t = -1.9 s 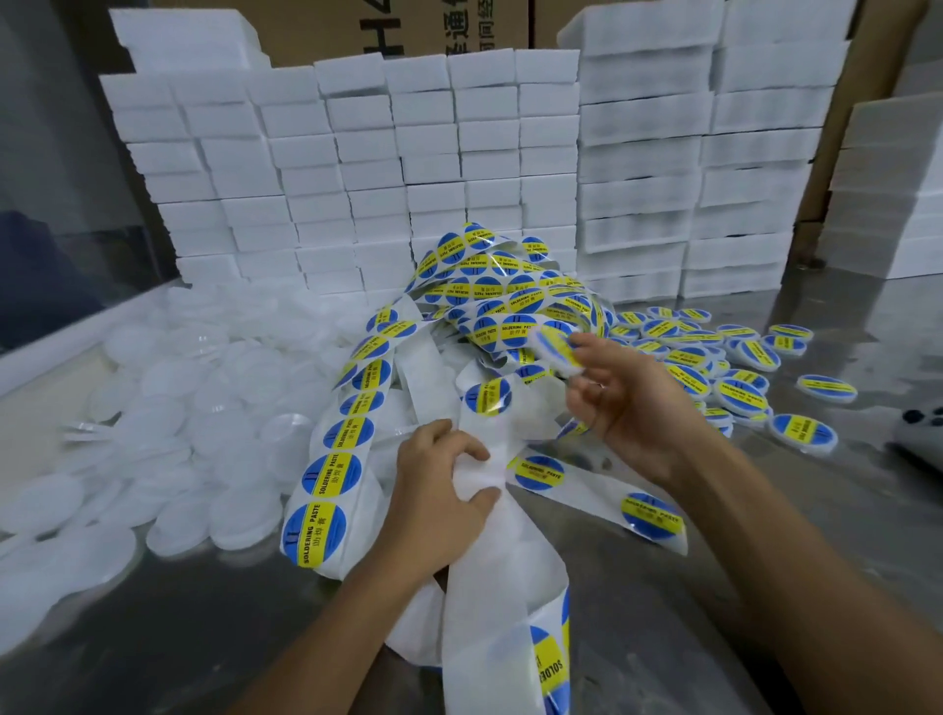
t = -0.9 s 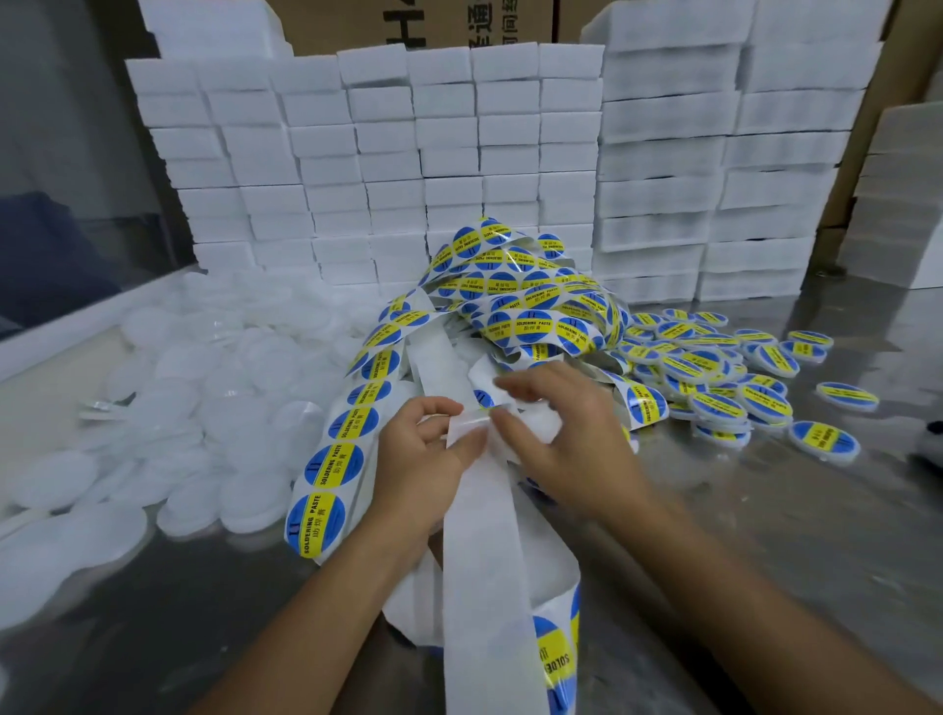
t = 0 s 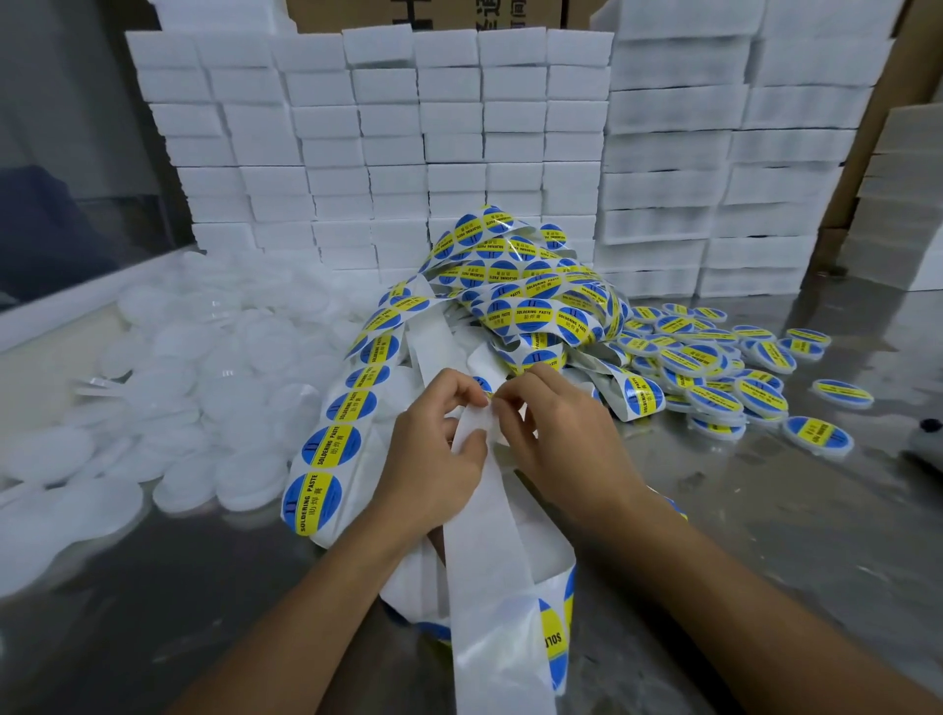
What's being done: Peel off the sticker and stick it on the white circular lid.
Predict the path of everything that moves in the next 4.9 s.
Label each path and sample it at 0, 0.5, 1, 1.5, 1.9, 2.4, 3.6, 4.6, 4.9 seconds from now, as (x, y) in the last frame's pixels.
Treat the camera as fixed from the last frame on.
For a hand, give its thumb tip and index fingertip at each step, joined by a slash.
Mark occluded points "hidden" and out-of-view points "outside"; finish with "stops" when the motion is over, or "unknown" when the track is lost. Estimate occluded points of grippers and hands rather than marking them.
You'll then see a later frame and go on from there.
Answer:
long sticker backing strip: (485, 531) (490, 521) (508, 528) stops
round blue-yellow sticker: (482, 385) (520, 352) (471, 388) (495, 393) (493, 401) (491, 402) hidden (481, 401) (484, 400)
white round lid: hidden hidden hidden hidden hidden (291, 394) (464, 395) (477, 402) (480, 402)
left hand: (477, 428)/(485, 404) (489, 434)/(485, 420) (449, 392)/(457, 398) (413, 367)/(405, 347) (316, 417)/(302, 406) (279, 401)/(293, 378) (450, 403)/(442, 387) (463, 407)/(457, 392) (466, 412)/(458, 387)
right hand: (499, 400)/(498, 401) (544, 358)/(534, 367) (487, 413)/(492, 399) (509, 402)/(506, 405) (506, 406)/(503, 408) (504, 405)/(498, 408) (529, 386)/(530, 388) (499, 404)/(497, 403) (499, 404)/(498, 407)

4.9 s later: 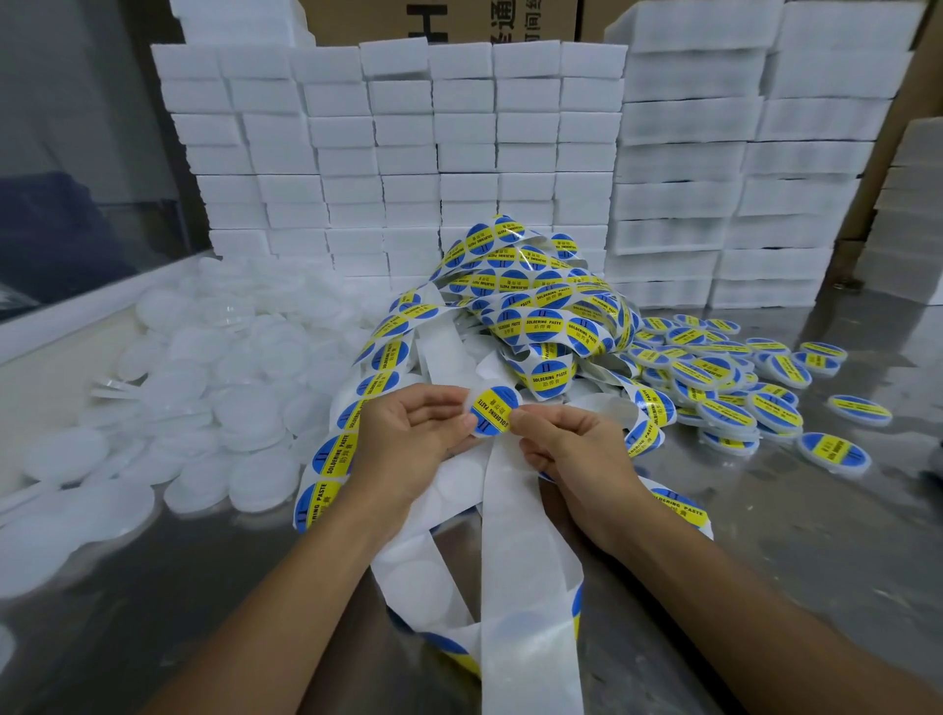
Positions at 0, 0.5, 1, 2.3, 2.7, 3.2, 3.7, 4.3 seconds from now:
long sticker backing strip: (517, 538) (517, 538) (517, 538) (517, 538) (519, 541) (488, 525) (478, 522) (461, 521)
round blue-yellow sticker: (494, 410) (494, 404) (502, 413) (501, 403) (532, 405) (643, 343) hidden hidden
white round lid: (489, 411) (492, 407) (499, 416) (500, 404) (532, 406) (643, 345) hidden hidden
left hand: (475, 422)/(468, 397) (478, 413)/(471, 389) (495, 420)/(491, 394) (478, 421)/(476, 389) (537, 486)/(516, 424) (470, 429)/(477, 409) (465, 424)/(467, 398) (438, 405)/(441, 381)
right hand: (508, 414)/(507, 417) (505, 408)/(509, 395) (506, 403)/(509, 409) (500, 426)/(514, 380) (538, 399)/(523, 396) (656, 345)/(657, 335) (670, 338)/(679, 334) (543, 425)/(533, 422)

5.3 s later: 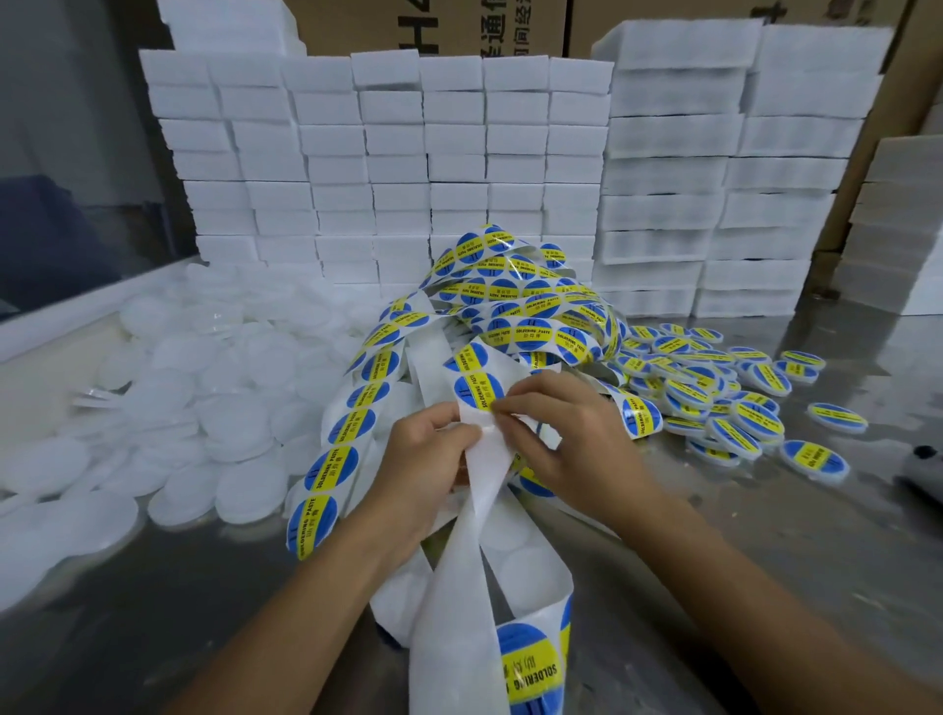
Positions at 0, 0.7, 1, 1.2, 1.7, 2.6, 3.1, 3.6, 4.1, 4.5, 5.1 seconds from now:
long sticker backing strip: (466, 538) (443, 548) (448, 544) (451, 543) (466, 552) stops
round blue-yellow sticker: (477, 389) (512, 382) (527, 379) (535, 353) (515, 426) (506, 390) (526, 370) (524, 383) (487, 402) (485, 407) (496, 406)
white round lid: hidden hidden hidden hidden hidden (362, 332) (495, 403) (475, 410) (480, 408) (481, 410) (494, 407)
round blue-yellow sticker: (467, 358) (460, 380) (494, 353) (466, 370) (470, 378) stops
left hand: (475, 427)/(493, 421) (486, 447)/(471, 459) (486, 436)/(487, 419) (479, 432)/(451, 420) (350, 374)/(350, 381) (384, 358)/(341, 319) (499, 429)/(482, 374) (462, 418)/(453, 411) (467, 416)/(458, 405) (467, 415)/(456, 406) (493, 430)/(484, 416)
right hand: (502, 414)/(496, 405) (500, 429)/(500, 430) (543, 394)/(536, 397) (543, 378)/(541, 377) (504, 427)/(499, 422) (515, 398)/(521, 392) (499, 416)/(529, 371) (533, 389)/(536, 387) (507, 407)/(503, 404) (505, 410)/(500, 406) (502, 408)/(518, 392)

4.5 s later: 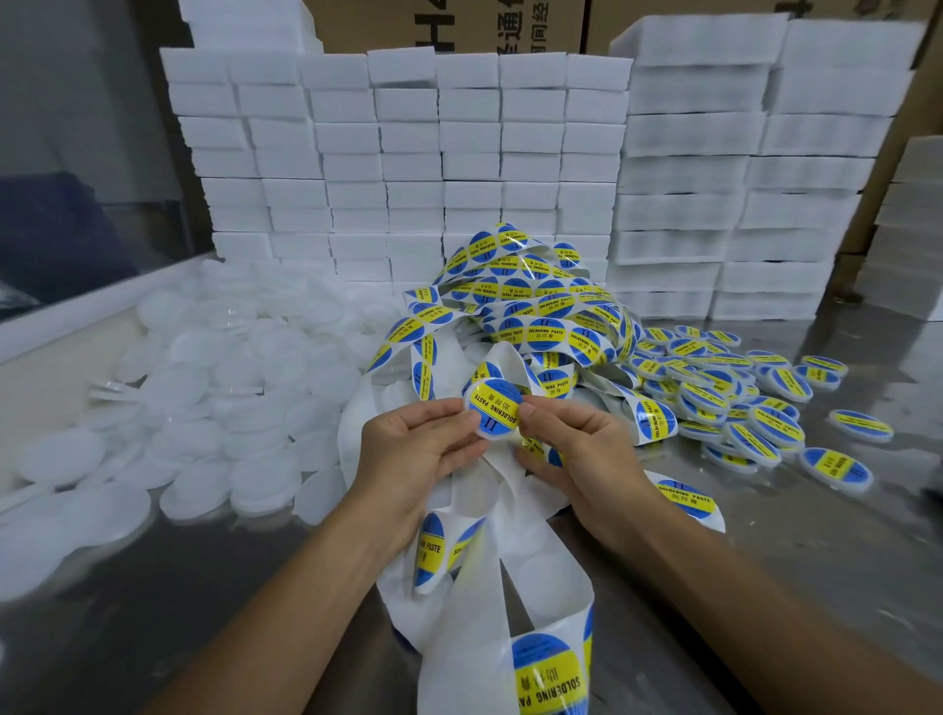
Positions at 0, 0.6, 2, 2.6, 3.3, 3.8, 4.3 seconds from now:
long sticker backing strip: (479, 560) (479, 560) (479, 560) (479, 560) (529, 529) (524, 524) (495, 502)
round blue-yellow sticker: (497, 407) (508, 406) (507, 442) (508, 427) hidden hidden hidden
white round lid: (492, 410) (505, 407) (507, 442) (508, 428) hidden hidden hidden
round blue-yellow sticker: (486, 374) (486, 374) (486, 374) (486, 374) (524, 424) (519, 425) (510, 397)
left hand: (478, 415)/(467, 405) (504, 431)/(496, 416) (487, 432)/(501, 409) (515, 437)/(500, 389) (537, 493)/(503, 445) (542, 494)/(509, 443) (494, 426)/(487, 408)
right hand: (516, 410)/(511, 406) (514, 409)/(530, 392) (523, 398)/(505, 440) (520, 404)/(505, 402) (678, 369)/(682, 365) (524, 444)/(532, 408) (511, 420)/(508, 403)

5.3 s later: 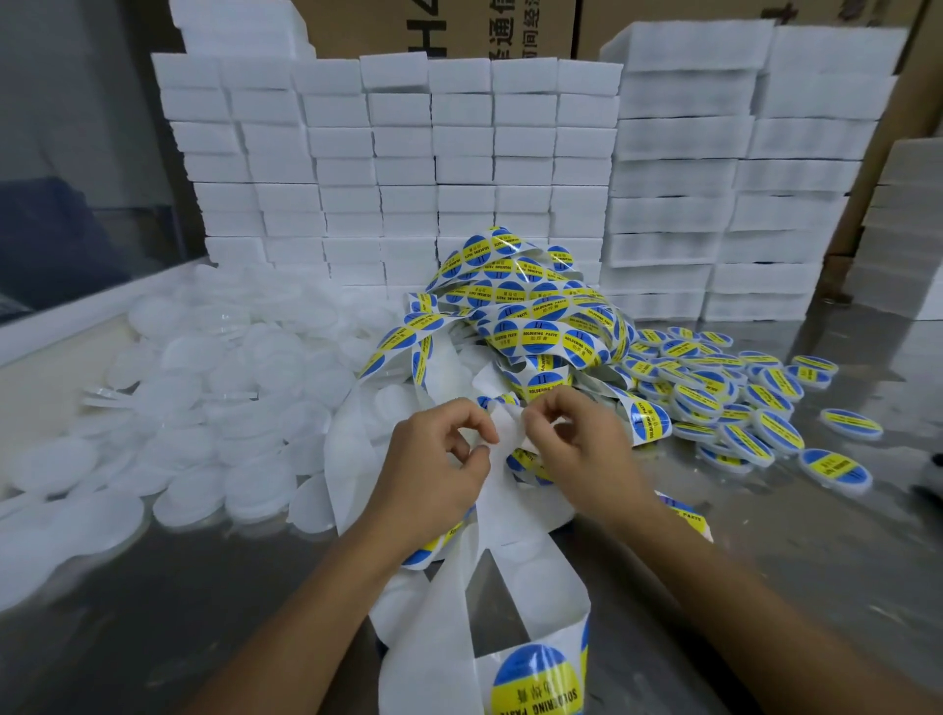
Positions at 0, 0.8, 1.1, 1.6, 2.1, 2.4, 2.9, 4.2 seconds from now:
long sticker backing strip: (501, 509) (514, 522) stops
round blue-yellow sticker: (513, 402) (481, 415) (493, 412) (497, 404) (503, 404) (501, 404) (500, 402) (525, 369)
white round lid: hidden hidden hidden hidden hidden hidden (307, 381) (477, 402)
left hand: (484, 443)/(498, 440) (458, 415)/(464, 425) (465, 410)/(470, 409) (330, 424)/(328, 443) (333, 438)/(317, 428) (302, 435)/(310, 452) (266, 376)/(280, 355) (462, 411)/(456, 396)
right hand: (529, 411)/(527, 425) (502, 437)/(498, 438) (511, 421)/(509, 421) (512, 412)/(507, 423) (518, 412)/(516, 419) (516, 412)/(514, 421) (514, 413)/(511, 420) (539, 387)/(533, 394)

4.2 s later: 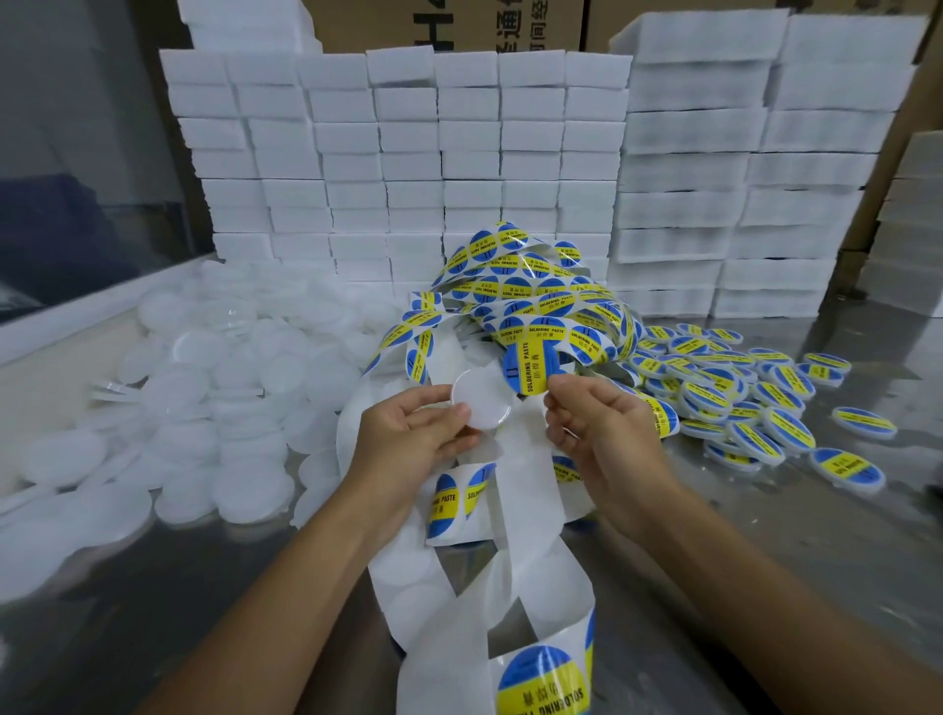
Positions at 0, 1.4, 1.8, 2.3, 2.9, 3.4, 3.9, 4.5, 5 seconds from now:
long sticker backing strip: (529, 516) (529, 516) (529, 516) (529, 516) (529, 516) (530, 535) (529, 533) (548, 527) (531, 513)
round blue-yellow sticker: (530, 366) (507, 407) (506, 405) (506, 409) (514, 405) hidden hidden hidden hidden
white round lid: (482, 398) (504, 409) (503, 408) (505, 411) (513, 406) hidden hidden hidden hidden
round blue-yellow sticker: hidden hidden hidden hidden hidden hidden hidden (552, 440) (512, 375)
left hand: (467, 407)/(461, 392) (497, 426)/(494, 409) (526, 437)/(505, 440) (505, 421)/(491, 427) (516, 435)/(496, 406) (531, 471)/(507, 464) (530, 461)/(506, 464) (539, 483)/(534, 444) (490, 413)/(493, 407)
right hand: (544, 384)/(538, 390) (516, 401)/(519, 427) (504, 405)/(508, 402) (498, 423)/(503, 388) (506, 416)/(514, 384) (692, 377)/(705, 355) (598, 423)/(576, 407) (578, 380)/(561, 364) (519, 410)/(524, 357)

